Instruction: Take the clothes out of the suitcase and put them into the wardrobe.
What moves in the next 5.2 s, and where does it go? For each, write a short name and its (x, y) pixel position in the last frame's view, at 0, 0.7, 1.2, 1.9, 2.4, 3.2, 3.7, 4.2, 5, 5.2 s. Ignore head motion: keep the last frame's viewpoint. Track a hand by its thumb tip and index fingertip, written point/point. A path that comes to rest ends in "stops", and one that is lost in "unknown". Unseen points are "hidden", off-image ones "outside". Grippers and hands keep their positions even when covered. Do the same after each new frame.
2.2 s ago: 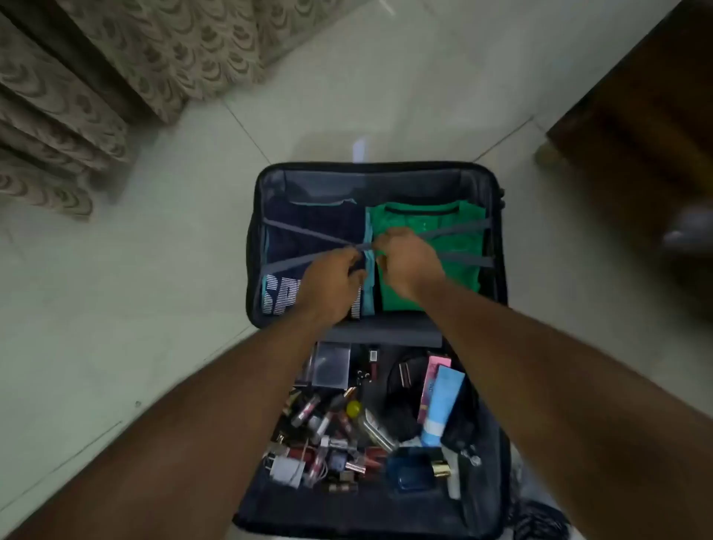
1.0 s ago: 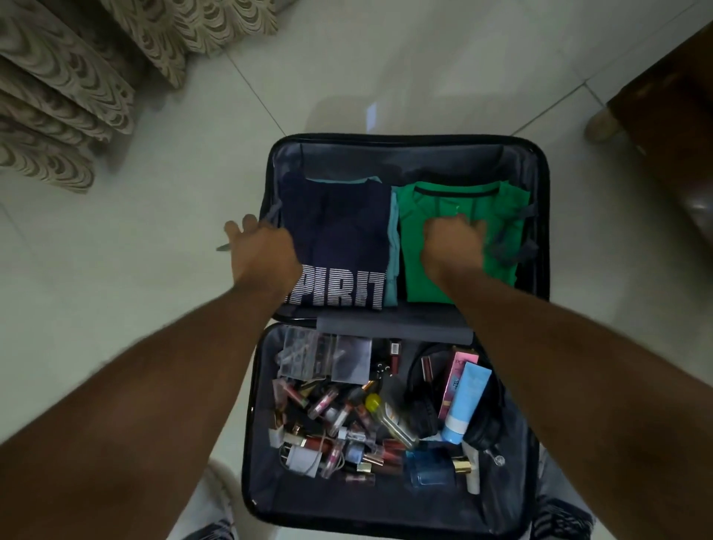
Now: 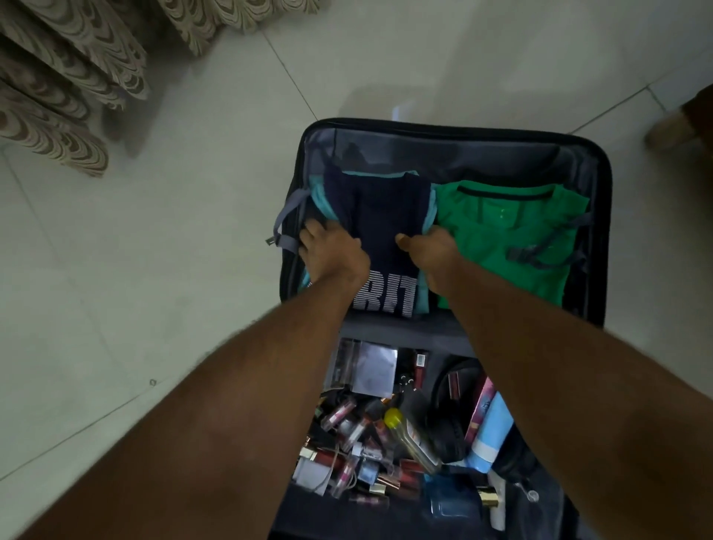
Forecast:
left hand: (354, 240)/(328, 231) (332, 235)/(330, 229) unknown
right hand: (395, 236)/(408, 236) (413, 244)/(415, 232) unknown

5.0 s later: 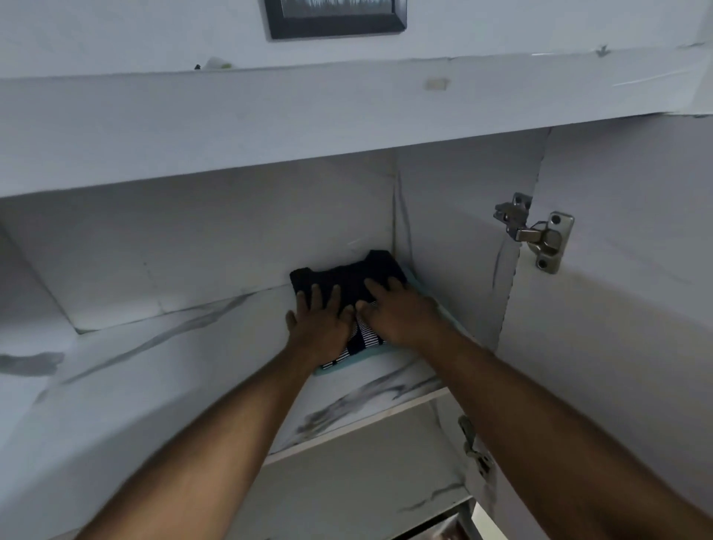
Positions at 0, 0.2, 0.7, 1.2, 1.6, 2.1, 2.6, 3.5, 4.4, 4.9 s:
folded navy SPIRIT shirt stack with teal shirt: (354, 298) (354, 290) (353, 295) (372, 299) stops
left hand: (349, 306)/(335, 284) (355, 295)/(338, 277) (349, 315)/(336, 314) outside unknown
right hand: (357, 303)/(367, 280) (367, 292)/(375, 273) (367, 308)/(378, 282) outside unknown

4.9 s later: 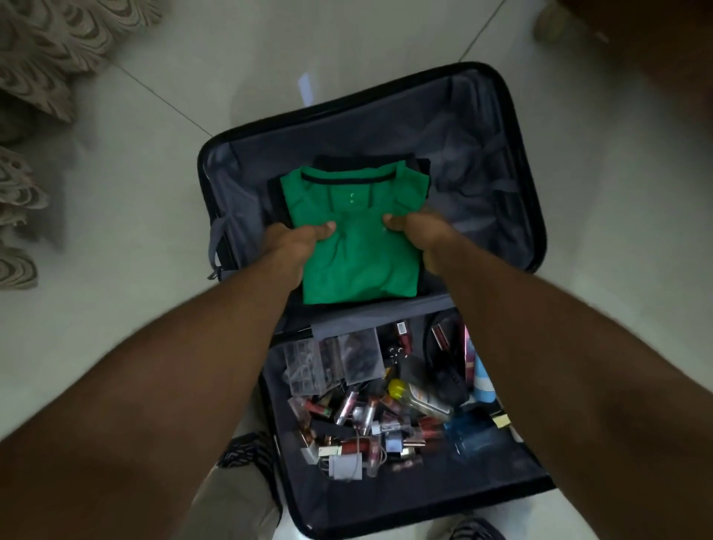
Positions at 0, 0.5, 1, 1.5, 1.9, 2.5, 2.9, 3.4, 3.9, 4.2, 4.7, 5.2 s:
folded green shirt stack with black garment: (356, 234) (465, 317) hidden hidden hidden hidden hidden hidden hidden hidden hidden hidden
left hand: (339, 222)/(311, 231) (385, 310)/(368, 288) unknown
right hand: (381, 219)/(389, 217) (700, 265)/(661, 202) unknown

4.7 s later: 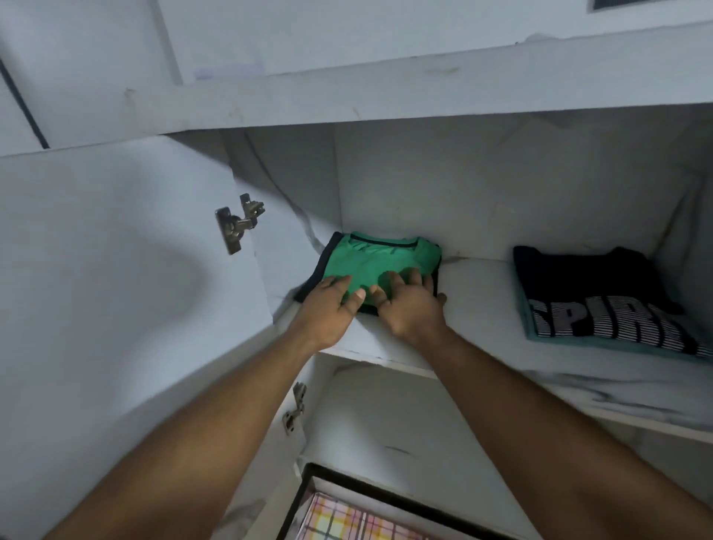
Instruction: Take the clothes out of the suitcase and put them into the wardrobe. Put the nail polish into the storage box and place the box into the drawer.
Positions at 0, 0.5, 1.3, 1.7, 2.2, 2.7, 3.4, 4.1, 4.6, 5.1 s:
folded green shirt stack with black garment: (373, 271) (315, 356) hidden hidden hidden hidden hidden hidden hidden hidden
left hand: (360, 290)/(347, 275) (129, 527)/(170, 512) unknown
right hand: (376, 288)/(390, 276) (173, 494)/(198, 493) unknown

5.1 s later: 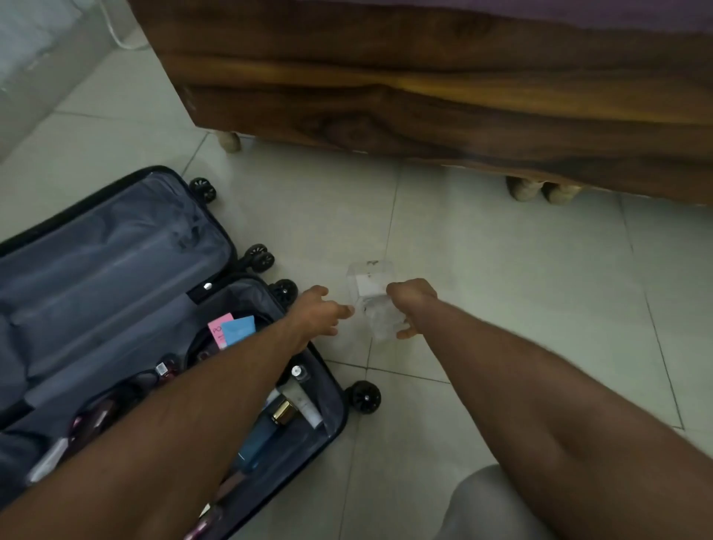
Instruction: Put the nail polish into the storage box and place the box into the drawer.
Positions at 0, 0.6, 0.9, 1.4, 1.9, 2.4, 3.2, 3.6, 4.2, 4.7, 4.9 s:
clear plastic storage box: (375, 298) (373, 305) (370, 306) (365, 306) (357, 308) stops
slim red nail polish tube: (209, 473) (209, 473) (209, 473) (209, 473) (209, 473) (209, 473) (209, 473) (209, 473) (209, 473) (178, 445) (227, 378)
clear nail polish tube with white label: (167, 484) (167, 484) (167, 484) (167, 484) (167, 484) (167, 484) (167, 484) (167, 484) (155, 477) (154, 474) (189, 418)
pink nail polish tube with silver cap: (164, 458) (164, 458) (164, 458) (164, 458) (164, 458) (164, 458) (164, 458) (131, 490) hidden hidden hidden
left hand: (354, 309)/(327, 292) (355, 328)/(361, 309) (352, 334)/(350, 304) (341, 318)/(338, 291) (190, 395)/(196, 390) (112, 467)/(105, 462) (124, 498)/(104, 478) (84, 524)/(78, 521) (143, 502)/(126, 526) (137, 471)/(140, 468) (177, 396)/(184, 409)
right hand: (389, 295)/(393, 305) (400, 307)/(396, 291) (396, 311)/(391, 292) (391, 299)/(390, 289) (209, 354)/(212, 360) (150, 434)/(152, 432) (132, 473)/(139, 468) (154, 475)/(169, 469) (158, 495)/(157, 492) (184, 442)/(165, 449) (215, 373)/(196, 380)

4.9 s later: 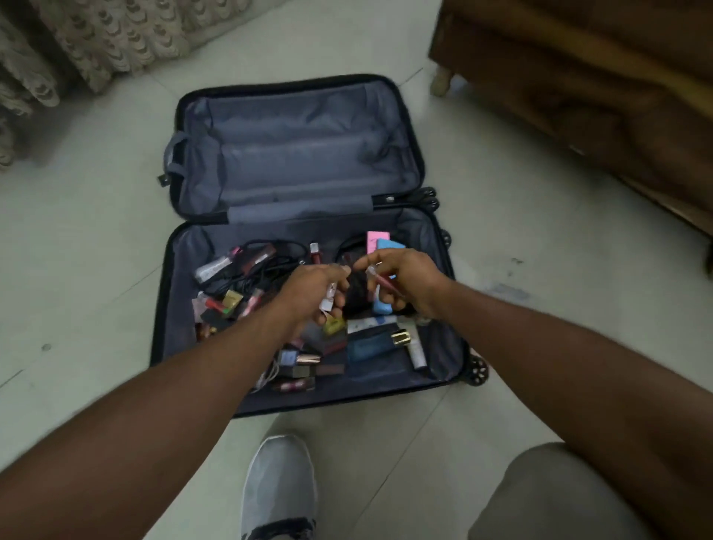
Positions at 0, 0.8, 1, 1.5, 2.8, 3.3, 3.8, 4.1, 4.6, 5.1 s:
slim red nail polish tube: (385, 283) (525, 288) (511, 281) hidden hidden (507, 291) stops
clear nail polish tube with white label: (329, 298) (482, 279) (486, 275) (493, 272) (536, 271) (537, 288) (529, 288) (519, 292) stops
pink nail polish tube with silver cap: hidden hidden hidden hidden (508, 280) (496, 288) stops
left hand: (348, 273)/(348, 287) (498, 278)/(501, 278) (502, 276)/(499, 275) (512, 276)/(510, 269) (518, 290)/(521, 275) (489, 306)/(493, 275) (489, 309)/(494, 277) (487, 303)/(492, 272) (371, 287)/(378, 280) (268, 360)/(278, 345)
right hand: (380, 274)/(360, 271) (524, 293)/(519, 283) (514, 289)/(507, 279) (501, 290)/(505, 265) (523, 277)/(525, 265) (541, 287)/(545, 279) (531, 292)/(533, 277) (540, 306)/(533, 268) (400, 282)/(387, 272) (306, 357)/(310, 346)

